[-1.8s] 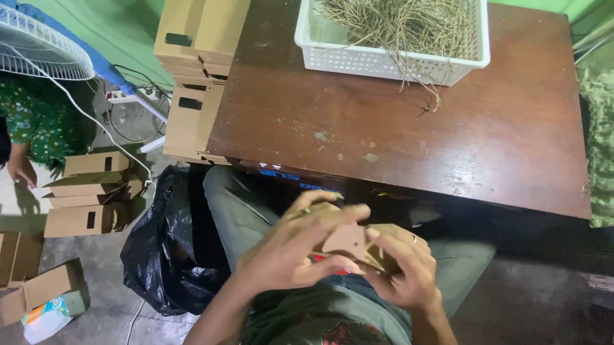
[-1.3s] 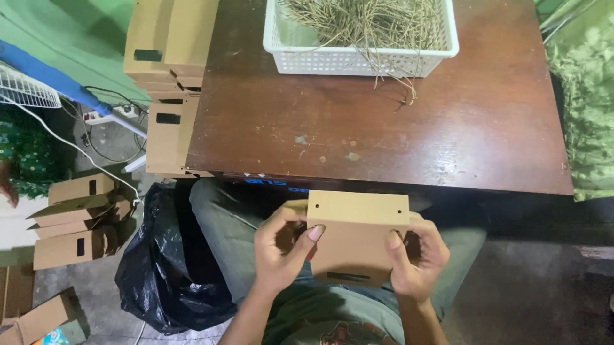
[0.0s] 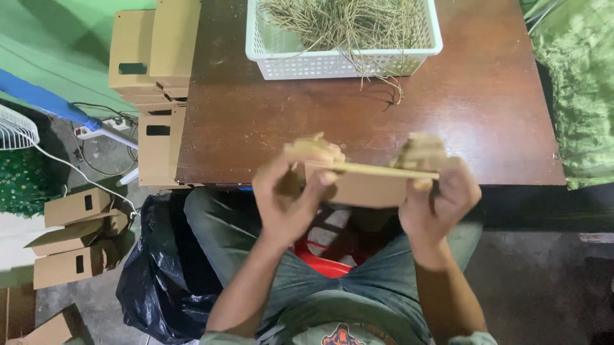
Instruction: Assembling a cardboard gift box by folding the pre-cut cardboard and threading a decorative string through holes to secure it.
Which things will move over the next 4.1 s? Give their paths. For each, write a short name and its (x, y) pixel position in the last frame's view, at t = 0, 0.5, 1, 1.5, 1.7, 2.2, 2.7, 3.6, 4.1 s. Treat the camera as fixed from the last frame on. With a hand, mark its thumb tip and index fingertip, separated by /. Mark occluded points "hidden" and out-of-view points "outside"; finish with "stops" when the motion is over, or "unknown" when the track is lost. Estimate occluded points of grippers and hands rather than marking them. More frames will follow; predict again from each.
brown cardboard gift box with window: (369, 184) (356, 131) (359, 134) (361, 138) (357, 131) (357, 125) (355, 123) stops
piece of jute twine: hidden hidden hidden hidden hidden hidden hidden (517, 141) (526, 99)
left hand: (337, 171)/(333, 161) (360, 117)/(339, 108) (360, 116)/(355, 118) (345, 117)/(347, 126) (349, 137)/(340, 118) (342, 148)/(326, 121) (340, 143)/(327, 116) (341, 146)/(317, 100) (336, 160)/(280, 91)
right hand: (404, 171)/(406, 171) (396, 104)/(385, 105) (399, 107)/(378, 116) (421, 113)/(380, 119) (413, 121)/(377, 125) (400, 72)/(402, 63) (477, 63)/(463, 34) (544, 98)/(547, 108) (582, 99)/(584, 105)

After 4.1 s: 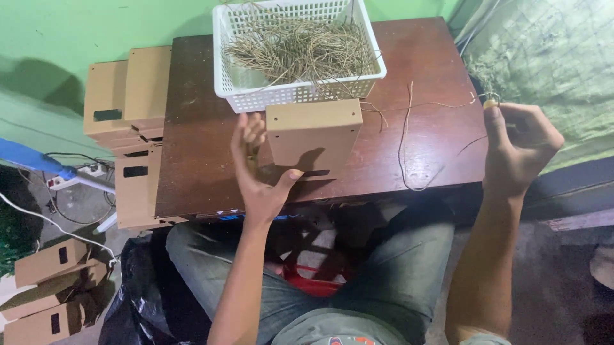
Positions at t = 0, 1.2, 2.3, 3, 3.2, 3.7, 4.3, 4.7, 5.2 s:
brown cardboard gift box with window: (313, 137) (313, 137) (313, 137) (313, 137) (313, 135) (340, 162) (356, 179) (358, 184) (359, 191)
piece of jute twine: (451, 106) (342, 218) (306, 222) (324, 220) (325, 237) (327, 221) (329, 243) (329, 245) (323, 219)
left hand: (297, 172)/(243, 119) (404, 272)/(407, 272) (302, 248)/(303, 234) (283, 168)/(262, 155) (286, 141)/(266, 107) (314, 180)/(301, 179) (328, 203)/(311, 205) (328, 211)/(315, 215) (334, 220)/(322, 215)
right hand: (490, 102)/(493, 106) (425, 276)/(413, 264) (410, 196)/(407, 181) (333, 211)/(335, 206) (329, 193)/(331, 190) (337, 185)/(340, 184) (343, 207)/(350, 208) (336, 211)/(343, 211) (336, 218)/(353, 214)

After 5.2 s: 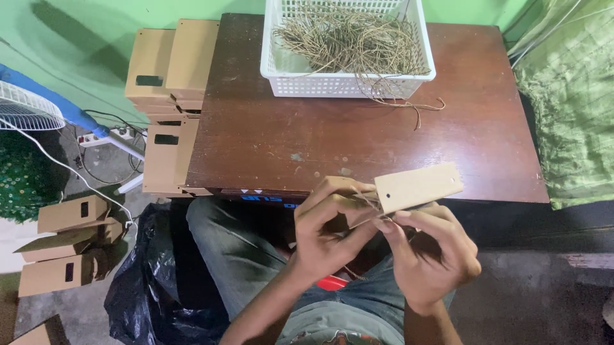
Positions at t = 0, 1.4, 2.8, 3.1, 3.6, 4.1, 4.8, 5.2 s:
brown cardboard gift box with window: (408, 192) (386, 183) (385, 162) (385, 162) (384, 164) (383, 162) (376, 155) (380, 151)
piece of jute twine: (369, 213) (348, 201) (357, 192) (338, 177) (324, 160) (335, 173) (394, 176) (396, 180)
left hand: (383, 216)/(371, 209) (310, 178)/(310, 180) (350, 181)/(345, 148) (332, 181)/(331, 146) (324, 188)/(314, 136) (356, 168)/(345, 147) (345, 148)/(342, 148) (352, 141)/(347, 141)
right hand: (381, 215)/(400, 213) (367, 211)/(390, 184) (356, 180)/(374, 155) (368, 177)/(369, 156) (360, 180)/(368, 160) (368, 180)/(363, 154) (607, 260)/(579, 277) outside

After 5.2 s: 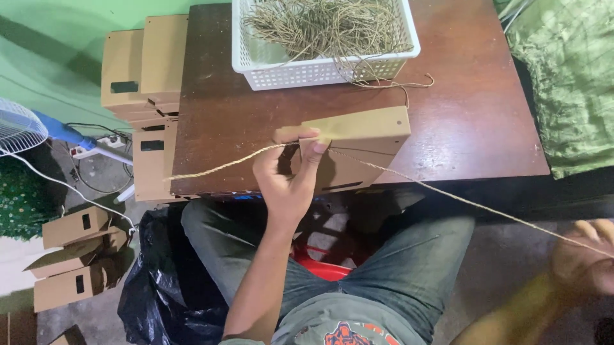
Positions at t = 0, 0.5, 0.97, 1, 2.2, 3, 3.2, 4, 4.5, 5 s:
brown cardboard gift box with window: (355, 147) (360, 154) (364, 176) (364, 176) (382, 187) (391, 196) (401, 199) (405, 197) (396, 194) (401, 198)
piece of jute twine: (384, 170) (389, 165) (364, 194) (364, 194) (379, 252) (363, 253) (368, 244) (360, 225) (366, 231) (366, 251)
left hand: (321, 140)/(317, 140) (327, 153)/(323, 151) (331, 188)/(327, 182) (332, 189)/(328, 183) (401, 219)/(386, 188) (341, 187)/(342, 175) (344, 190)/(345, 182) (343, 206)/(346, 197) (345, 209)/(352, 199) (347, 215)/(354, 206)
right hand: outside (565, 208)/(601, 198) (403, 188)/(419, 152) (403, 189)/(418, 152) (401, 190)/(409, 186) (432, 191)/(434, 201) (375, 208)/(377, 207) (367, 214)/(362, 212) (378, 211)/(369, 210) (380, 207)/(385, 213)

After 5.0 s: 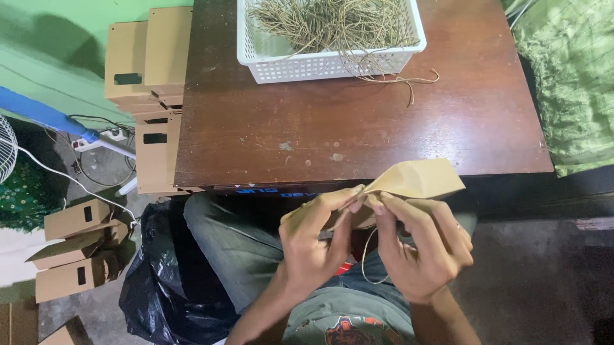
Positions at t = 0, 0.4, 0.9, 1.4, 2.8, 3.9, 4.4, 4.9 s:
brown cardboard gift box with window: (403, 187) (407, 188) (367, 183) (348, 181) (355, 200) (351, 160) stops
piece of jute twine: (366, 240) (360, 244) (368, 269) (351, 261) (362, 303) (333, 183) (331, 191) (333, 193)
left hand: (348, 204)/(355, 195) (349, 214)/(357, 199) (380, 237)/(373, 240) (362, 223)/(363, 228) (378, 254)/(373, 262) (332, 197)/(335, 172) (328, 198)/(334, 172) (327, 200)/(333, 175)
right hand: (382, 196)/(386, 202) (374, 207)/(375, 208) (399, 246)/(395, 207) (383, 224)/(387, 219) (357, 212)/(344, 186) (386, 164)/(386, 153) (349, 208)/(353, 205) (356, 194)/(356, 197)

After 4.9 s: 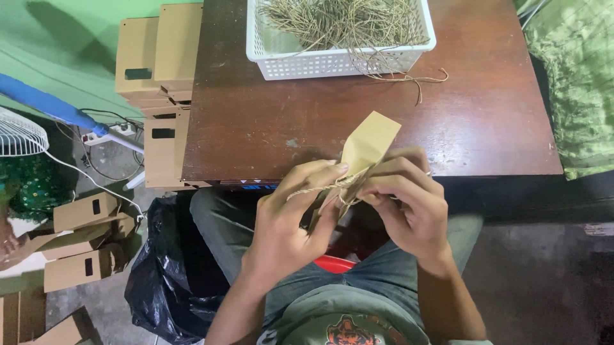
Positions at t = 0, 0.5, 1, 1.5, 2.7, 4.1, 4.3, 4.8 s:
brown cardboard gift box with window: (361, 161) (362, 160) (363, 157) (365, 156) (379, 168) (373, 164) (376, 164) (380, 169)
piece of jute twine: (340, 190) (341, 189) (346, 192) (345, 193) (373, 227) (377, 209) (379, 209) (383, 216)
left hand: (334, 196)/(341, 171) (336, 197)/(342, 172) (340, 198)/(344, 173) (344, 200)/(346, 174) (351, 221)/(379, 198) (334, 189)/(373, 173) (332, 196)/(375, 176) (351, 199)/(392, 189)
right hand: (363, 191)/(363, 194) (372, 179)/(372, 181) (348, 207)/(361, 212) (348, 206)/(358, 205) (380, 216)/(383, 209) (426, 187)/(447, 130) (415, 187)/(405, 153) (469, 145)/(460, 154)

